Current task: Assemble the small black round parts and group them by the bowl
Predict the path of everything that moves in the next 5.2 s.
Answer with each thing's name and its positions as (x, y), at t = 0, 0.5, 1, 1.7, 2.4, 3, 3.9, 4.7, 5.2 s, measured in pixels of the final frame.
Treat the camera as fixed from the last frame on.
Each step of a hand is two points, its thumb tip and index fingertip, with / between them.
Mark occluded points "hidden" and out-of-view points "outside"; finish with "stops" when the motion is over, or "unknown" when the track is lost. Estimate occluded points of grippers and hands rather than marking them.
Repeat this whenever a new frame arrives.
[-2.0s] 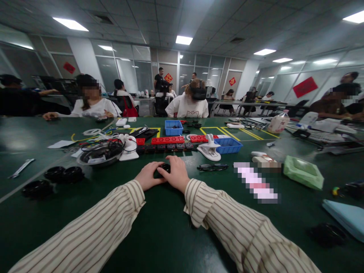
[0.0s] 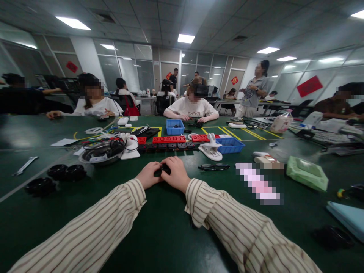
right hand: (163, 172)/(161, 165) (161, 169)/(165, 158) (163, 171)/(160, 163) (163, 169)/(165, 165) (160, 170)/(165, 166) (160, 168)/(166, 163) (162, 170)/(164, 165) (163, 170)/(164, 165) (162, 171)/(163, 160)

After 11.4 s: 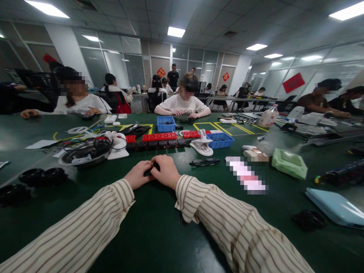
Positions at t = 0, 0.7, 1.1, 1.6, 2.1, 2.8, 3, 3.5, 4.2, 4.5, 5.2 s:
left hand: (156, 176)/(156, 169) (157, 177)/(158, 162) (155, 177)/(156, 169) (157, 177)/(158, 163) (155, 176)/(156, 168) stops
right hand: (153, 168)/(152, 164) (149, 166)/(156, 157) (155, 171)/(149, 164) (149, 169)/(156, 155) (154, 173)/(148, 162) (153, 168)/(154, 162) (154, 171)/(148, 162) (148, 169)/(156, 158) (149, 168)/(157, 157) (152, 171)/(152, 163) (152, 170)/(153, 161)

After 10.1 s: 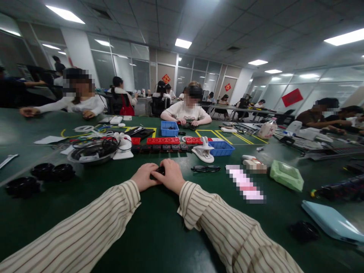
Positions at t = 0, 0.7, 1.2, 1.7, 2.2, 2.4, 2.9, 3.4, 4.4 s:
left hand: (161, 181)/(161, 172) (163, 183)/(158, 175) (163, 184)/(160, 169) (159, 185)/(162, 173) (163, 183)/(160, 177) (161, 184)/(163, 174) (163, 185)/(158, 178) (161, 186)/(161, 172) (164, 189)/(164, 173)
right hand: (153, 173)/(161, 167) (154, 173)/(160, 168) (154, 169)/(162, 163) (159, 177)/(153, 170) (155, 177)/(158, 172) (161, 179)/(154, 173) (154, 175)/(163, 171) (158, 175)/(159, 166) (154, 173)/(164, 172)

